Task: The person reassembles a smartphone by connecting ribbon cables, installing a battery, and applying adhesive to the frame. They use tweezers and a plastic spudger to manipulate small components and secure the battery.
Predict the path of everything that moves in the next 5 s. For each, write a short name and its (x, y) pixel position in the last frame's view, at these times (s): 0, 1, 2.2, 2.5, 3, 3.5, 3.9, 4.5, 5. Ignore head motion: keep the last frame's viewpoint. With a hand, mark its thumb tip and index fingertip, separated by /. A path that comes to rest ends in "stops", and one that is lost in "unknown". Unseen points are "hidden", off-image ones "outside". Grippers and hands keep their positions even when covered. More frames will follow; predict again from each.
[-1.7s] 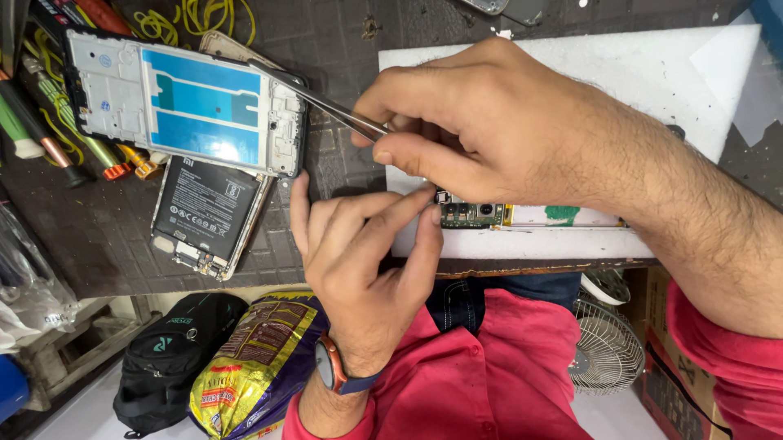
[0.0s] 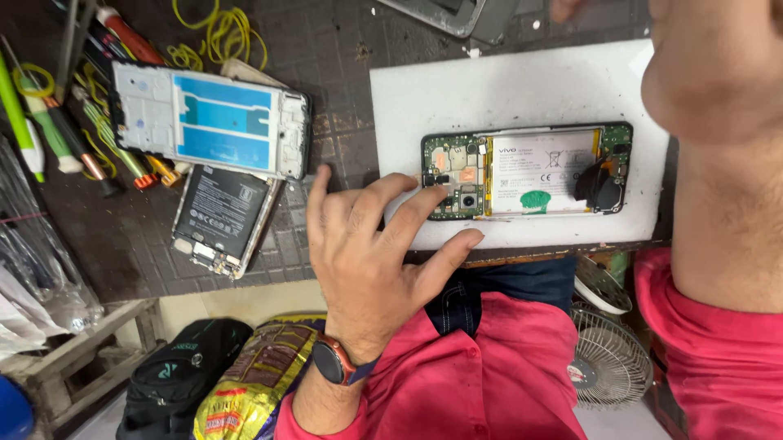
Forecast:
metal tweezers: hidden hidden hidden (584, 15) outside stops
left hand: (477, 232)/(438, 185) (505, 207)/(468, 149) (465, 227)/(461, 173) (458, 228)/(446, 158) (457, 228)/(442, 144) (454, 235)/(444, 141) (458, 230)/(446, 143) stops
right hand: (598, 10)/outside (608, 59)/(619, 23) (632, 52)/(639, 5) (622, 76)/(628, 26) (524, 227)/(559, 117) (534, 221)/(561, 132) (531, 220)/(544, 148) (543, 224)/(549, 148) (540, 214)/(545, 151)

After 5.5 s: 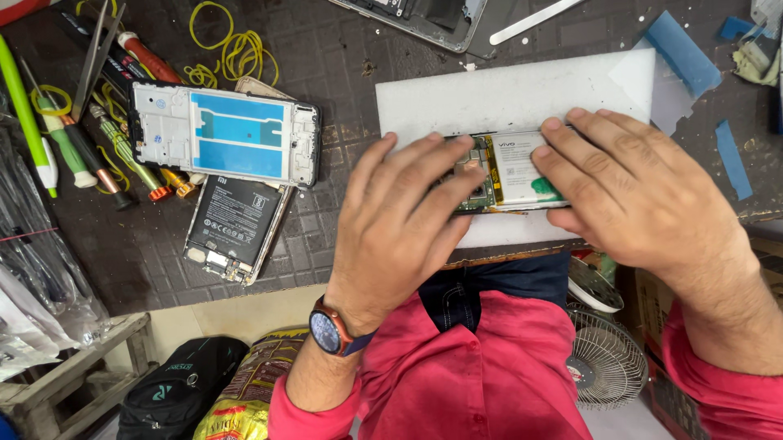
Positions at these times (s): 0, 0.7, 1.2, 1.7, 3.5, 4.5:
opened Vivo smartphone: (522, 171) (533, 196) (537, 195) (535, 200) (567, 173) (554, 171)
blue T-7000 glue tube: outside outside outside outside hidden (646, 219)
left hand: (467, 211)/(474, 168) (509, 222)/(513, 163) (512, 219)/(519, 164) (512, 217)/(523, 182) (506, 202)/(505, 161) (509, 208)/(504, 158)
right hand: (539, 206)/(545, 144) (588, 196)/(572, 164) (548, 197)/(571, 174) (547, 187)/(560, 179) outside (663, 230)/(686, 219)

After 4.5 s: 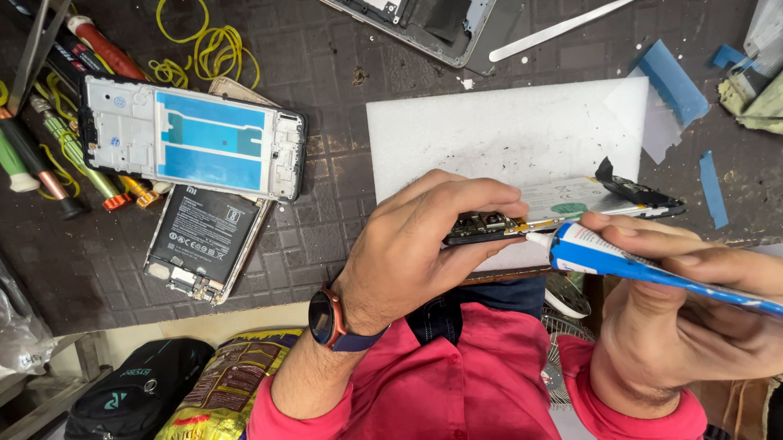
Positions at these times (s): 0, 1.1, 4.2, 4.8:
blue T-7000 glue tube: (655, 273) (644, 280) hidden (667, 289)
right hand: (661, 274)/(680, 260) (643, 266)/(677, 264) unknown

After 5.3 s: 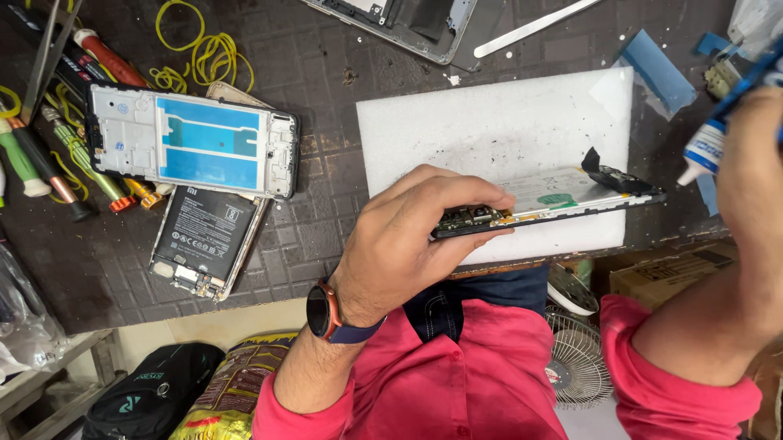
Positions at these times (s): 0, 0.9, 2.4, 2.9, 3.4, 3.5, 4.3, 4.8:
metal tweezers: (541, 23) (541, 23) (541, 23) (541, 23) (541, 23) (541, 23) (621, 108) (701, 193)
blue T-7000 glue tube: (732, 110) (718, 75) stops
left hand: (489, 228)/(490, 193) (497, 231)/(491, 200) (500, 231)/(499, 220) (489, 232)/(506, 214) (492, 236)/(518, 212) stops
right hand: (745, 108)/(733, 105) (516, 218)/(522, 209) (537, 214)/(537, 209) (536, 213)/(552, 209) (534, 208)/(551, 205) (551, 215)/(577, 203) outside (679, 197)/(678, 192)

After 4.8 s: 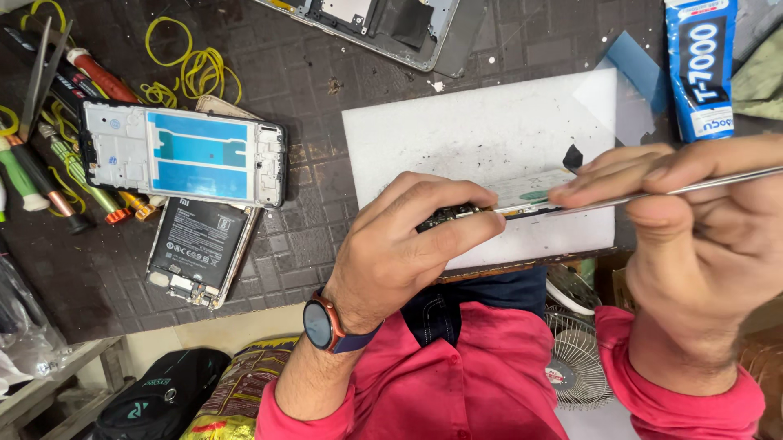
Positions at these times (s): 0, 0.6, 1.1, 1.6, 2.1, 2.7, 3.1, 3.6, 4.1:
opened Vivo smartphone: (530, 197) (519, 196) (518, 195) (516, 193) (516, 196) (522, 208) (520, 220) (534, 237) (532, 250)
metal tweezers: (667, 192) (637, 192) (634, 195) (627, 202) (624, 204) (572, 229) (573, 264) (587, 325) (579, 341)
left hand: (468, 233)/(496, 218) (473, 234)/(498, 217) (474, 234)/(495, 216) (477, 225)/(486, 206) (479, 229)/(457, 206) (479, 231)/(447, 203) (489, 255)/(477, 213) (498, 257)/(480, 212) (471, 252)/(437, 187)
right hand: (652, 197)/(656, 191) (590, 204)/(621, 189) (581, 197)/(618, 185) (569, 200)/(598, 189) (567, 205)/(598, 187) (541, 234)/(553, 191) (529, 241)/(565, 229) (538, 267)/(566, 279) (543, 284)/(557, 292)

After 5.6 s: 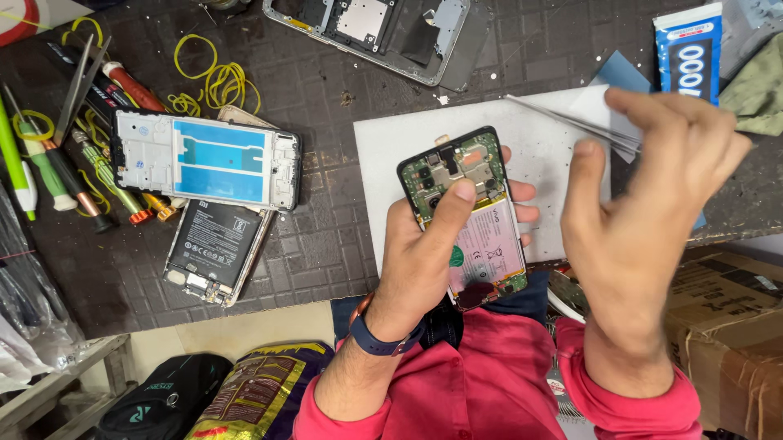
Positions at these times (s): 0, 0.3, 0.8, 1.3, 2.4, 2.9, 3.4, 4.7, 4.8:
opened Vivo smartphone: (467, 220) (474, 223) (480, 224) (477, 223) (478, 224) (473, 225) (468, 213) (499, 310) (497, 298)
left hand: (462, 183)/(498, 154) (476, 189)/(499, 162) (485, 196)/(509, 186) (480, 202)/(504, 194) (498, 218)/(508, 189) (490, 221)/(500, 183) (481, 202)/(480, 145) (477, 290)/(507, 258) (475, 276)/(496, 250)
right hand: (588, 151)/(609, 118) (517, 207)/(531, 155) (505, 204)/(532, 152) (507, 194)/(530, 166) (514, 199)/(531, 186) (505, 198)/(522, 186) (516, 235)/(529, 198) (544, 293)/(506, 266) (537, 285)/(509, 252)

